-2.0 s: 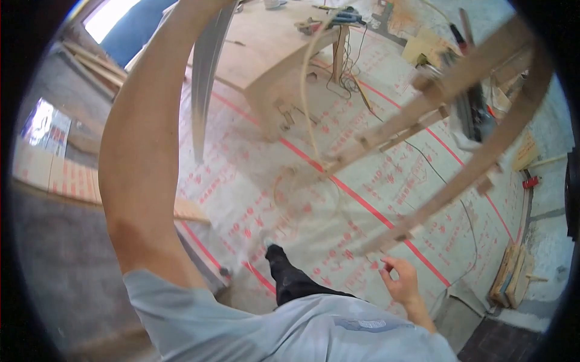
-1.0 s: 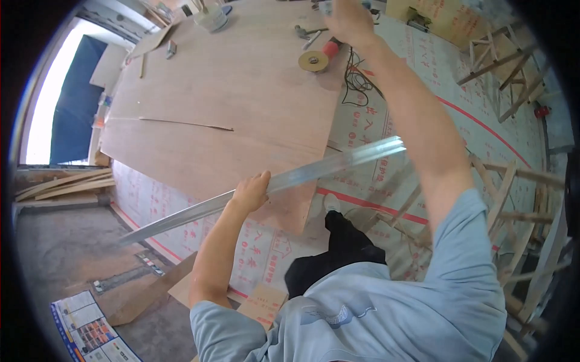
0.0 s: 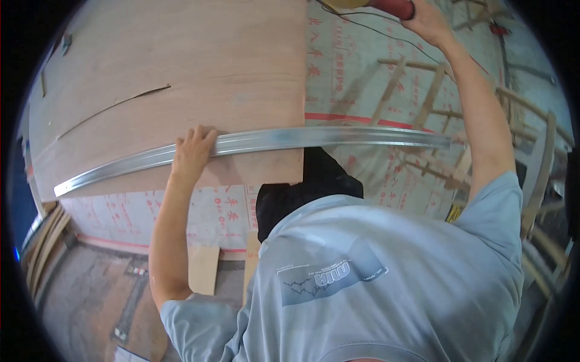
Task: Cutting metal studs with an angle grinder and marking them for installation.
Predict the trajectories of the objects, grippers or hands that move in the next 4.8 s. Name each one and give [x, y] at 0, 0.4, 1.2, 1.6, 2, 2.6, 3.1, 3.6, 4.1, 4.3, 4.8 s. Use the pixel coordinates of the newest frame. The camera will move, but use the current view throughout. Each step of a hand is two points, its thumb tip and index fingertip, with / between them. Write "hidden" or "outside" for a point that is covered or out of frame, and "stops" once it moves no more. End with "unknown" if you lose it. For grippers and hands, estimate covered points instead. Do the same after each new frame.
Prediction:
long silver metal stud: [240, 142] [224, 140] [196, 126] [196, 126] [196, 126] [196, 126] [204, 133] [223, 110] [244, 97] [242, 107] [238, 115]
red angle grinder: [385, 6] [478, 119] [383, 177] [286, 135] [281, 119] [307, 118] [369, 185] [377, 235] [343, 232] [339, 222] [340, 203]
left hand: [205, 147]/[212, 135] [159, 159]/[162, 141] [372, 217]/[374, 191] [288, 144]/[300, 132] [269, 114]/[284, 122] [316, 121]/[312, 112] [153, 150]/[148, 121] [155, 135]/[157, 114] [191, 125]/[200, 103] [197, 134]/[206, 112] [196, 135]/[218, 116]
right hand: [412, 23]/[407, 8] [466, 132]/[479, 126] [373, 213]/[379, 190] [333, 222]/[323, 199] [300, 200]/[292, 202] [310, 187]/[322, 162] [332, 217]/[351, 195] [332, 264]/[350, 239] [318, 262]/[343, 233] [317, 255]/[341, 225] [322, 237]/[341, 208]

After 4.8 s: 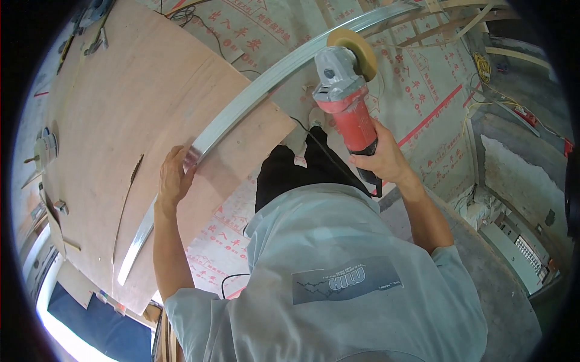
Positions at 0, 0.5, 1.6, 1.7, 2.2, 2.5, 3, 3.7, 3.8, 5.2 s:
long silver metal stud: [220, 126] [222, 123] [216, 114] [215, 114] [221, 112] [221, 111] [220, 112] [223, 109] stops
red angle grinder: [352, 118] [351, 99] [268, 82] [267, 83] [268, 82] [269, 83] [268, 84] [272, 84] [273, 86] [276, 90]
left hand: [192, 168]/[192, 140] [198, 162]/[195, 140] [190, 160]/[191, 132] [191, 159]/[191, 132] [234, 121]/[212, 101] [233, 119]/[214, 99] stops
right hand: [350, 161]/[350, 120] [355, 138]/[357, 103] [279, 118]/[290, 100] [280, 118]/[290, 100] [281, 117]/[292, 100] [282, 116]/[292, 100] [282, 117]/[292, 101] [285, 121]/[293, 104] [284, 122]/[295, 106] [289, 124]/[298, 110]

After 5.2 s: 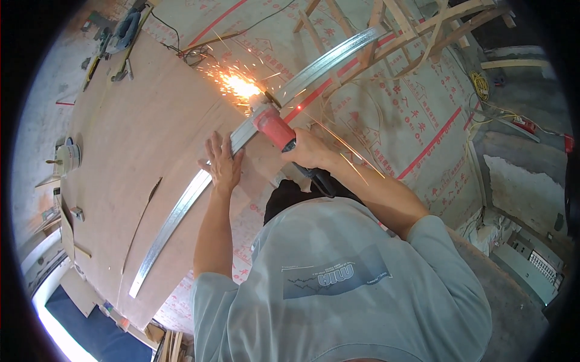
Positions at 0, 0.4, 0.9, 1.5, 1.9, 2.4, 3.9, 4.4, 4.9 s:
long silver metal stud: [234, 143] [233, 143] [187, 199] [194, 199] [195, 200] [217, 182] stops
red angle grinder: [275, 129] [278, 131] [292, 136] [353, 132] [293, 122] [182, 159] [197, 165] [240, 141] [306, 90]
short metal stud offcut: hidden hidden [337, 115] [337, 115] [337, 115] [337, 115] [254, 115] [241, 99] [241, 99]
left hand: [241, 152]/[227, 135] [241, 151]/[227, 135] [240, 153]/[226, 135] [244, 154]/[235, 138] [260, 154]/[249, 138] [185, 164]/[195, 153] [198, 174]/[201, 159] [254, 133]/[255, 130] [289, 132]/[266, 121]
right hand: [285, 158]/[294, 145] [287, 162]/[295, 148] [303, 166]/[307, 150] [351, 167]/[353, 150] [297, 161]/[303, 130] [305, 163]/[305, 146] [264, 129]/[259, 119] [327, 147]/[314, 125] [336, 112]/[322, 83]

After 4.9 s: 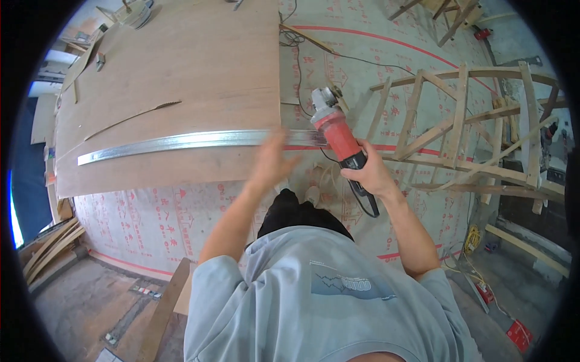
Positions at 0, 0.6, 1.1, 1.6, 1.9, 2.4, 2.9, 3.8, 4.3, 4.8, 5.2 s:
long silver metal stud: [195, 139] [214, 149] [220, 153] [220, 147] [221, 148] [220, 148] [218, 148] [215, 148] stops
red angle grinder: [340, 138] [378, 158] [359, 161] [316, 166] [305, 174] [304, 173] [304, 173] [304, 173] [308, 174] stops
left hand: [300, 156]/[291, 133] [266, 166]/[266, 144] [270, 170]/[266, 149] [274, 162]/[269, 142] [268, 164]/[260, 136] [272, 173]/[260, 134] unknown
right hand: [346, 172]/[355, 143] [377, 187]/[374, 170] [359, 189]/[357, 172] [325, 193]/[328, 170] [315, 200]/[321, 179] [316, 198]/[322, 183] [316, 197]/[321, 182] [313, 199]/[321, 182] [315, 197]/[323, 184] [318, 197]/[324, 183] [321, 200]/[325, 182]

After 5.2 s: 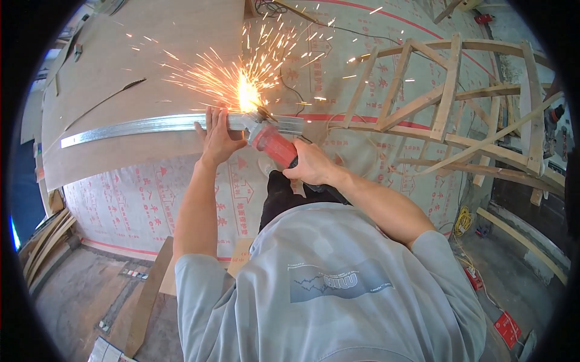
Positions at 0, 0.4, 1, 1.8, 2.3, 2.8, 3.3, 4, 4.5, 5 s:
red angle grinder: [276, 146] [278, 145] [287, 148] [296, 150] [301, 154] [307, 155] [312, 161] [308, 158] [299, 153] [296, 151]
right hand: [288, 172]/[294, 152] [288, 169]/[296, 150] [298, 174]/[298, 150] [308, 174]/[305, 148] [311, 181]/[312, 156] [321, 183]/[320, 157] [324, 184]/[326, 164] [320, 183]/[325, 164] [310, 180]/[315, 160] [308, 177]/[313, 158]

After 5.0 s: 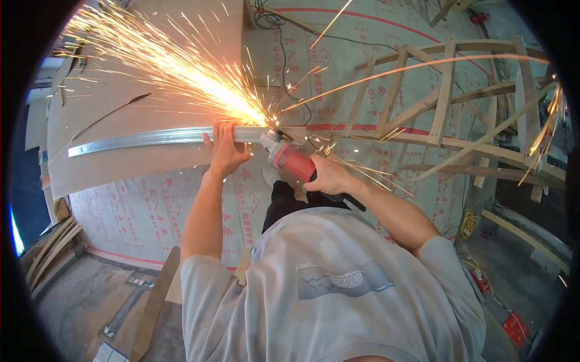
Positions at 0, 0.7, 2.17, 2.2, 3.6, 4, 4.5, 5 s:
long silver metal stud: [179, 135] [179, 134] [172, 130] [172, 130] [167, 130] [168, 129] [170, 134] [168, 137]
red angle grinder: [295, 162] [325, 143] [243, 132] [242, 132] [246, 137] [247, 139] [299, 167] [278, 169]
left hand: [247, 153]/[234, 123] [236, 146]/[231, 122] [225, 129]/[226, 120] [225, 128]/[227, 119] [229, 129]/[228, 121] [229, 128]/[229, 120] [223, 133]/[230, 124] [221, 133]/[222, 132]
right hand: [307, 186]/[312, 168] [325, 170]/[327, 160] [229, 156]/[252, 152] [229, 156]/[252, 152] [230, 162]/[253, 157] [231, 163]/[254, 158] [300, 182]/[283, 175] [284, 181]/[266, 181]

